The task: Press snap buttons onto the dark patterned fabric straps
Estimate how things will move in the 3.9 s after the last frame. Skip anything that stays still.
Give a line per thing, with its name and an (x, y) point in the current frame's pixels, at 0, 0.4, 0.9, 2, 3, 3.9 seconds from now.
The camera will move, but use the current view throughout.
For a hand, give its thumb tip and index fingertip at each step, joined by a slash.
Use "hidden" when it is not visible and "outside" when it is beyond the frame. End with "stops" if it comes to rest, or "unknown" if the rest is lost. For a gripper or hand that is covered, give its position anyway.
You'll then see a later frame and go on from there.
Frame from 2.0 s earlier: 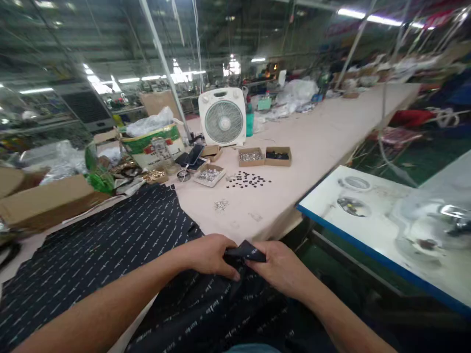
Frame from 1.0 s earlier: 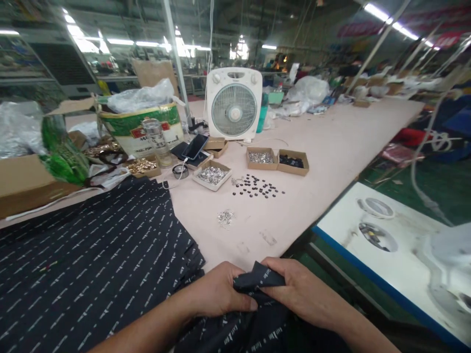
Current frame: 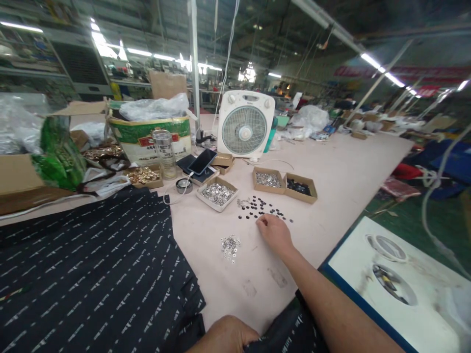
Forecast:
small black snap button: (258, 222) (262, 254) outside hidden hidden hidden
right hand: (260, 221)/(257, 225) (262, 254)/(262, 256) outside outside outside outside

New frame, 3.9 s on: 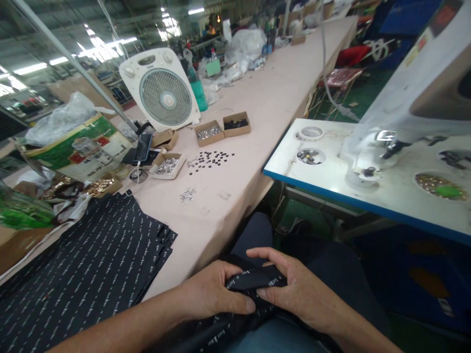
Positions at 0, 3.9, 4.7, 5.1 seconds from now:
dark patterned fabric piece: (239, 306) (362, 236) (363, 216) (357, 215)
right hand: (259, 294)/(247, 258) (367, 253)/(367, 244) (396, 169)/(389, 179) (392, 163)/(387, 171)

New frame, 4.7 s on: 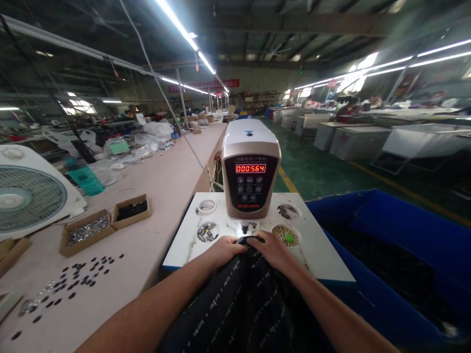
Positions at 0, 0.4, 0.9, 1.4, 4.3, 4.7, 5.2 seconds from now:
left hand: (249, 251)/(249, 251) (244, 242)/(243, 244) (242, 239)/(238, 243) (243, 241)/(237, 244) unknown
right hand: (248, 238)/(250, 245) (247, 231)/(248, 237) (246, 231)/(247, 236) (247, 233)/(249, 237) outside outside outside

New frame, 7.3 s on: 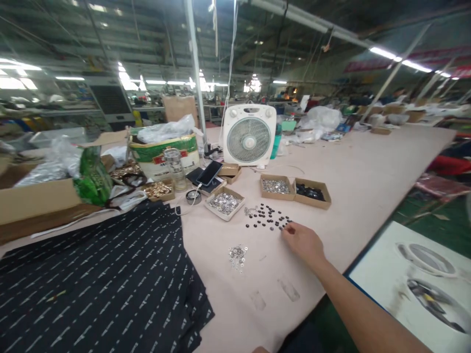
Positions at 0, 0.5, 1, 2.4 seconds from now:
small black snap button: (282, 228) outside outside hidden
right hand: (286, 230)/(284, 236) outside outside outside

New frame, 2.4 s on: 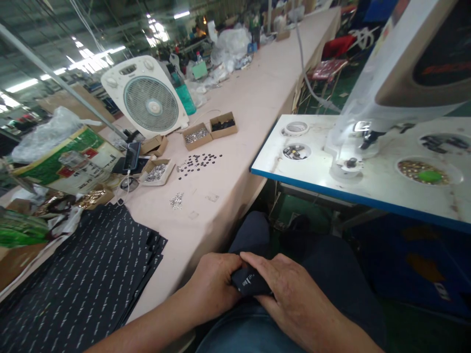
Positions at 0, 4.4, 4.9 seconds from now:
right hand: (256, 296)/(240, 257) (369, 152)/(382, 152) (376, 146)/(383, 145)

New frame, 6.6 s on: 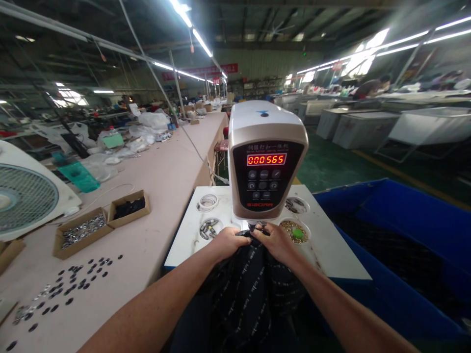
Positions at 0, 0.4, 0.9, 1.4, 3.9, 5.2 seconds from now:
left hand: (251, 242)/(250, 244) (249, 239)/(246, 241) (250, 240)/(247, 242) (243, 239)/(239, 240) unknown

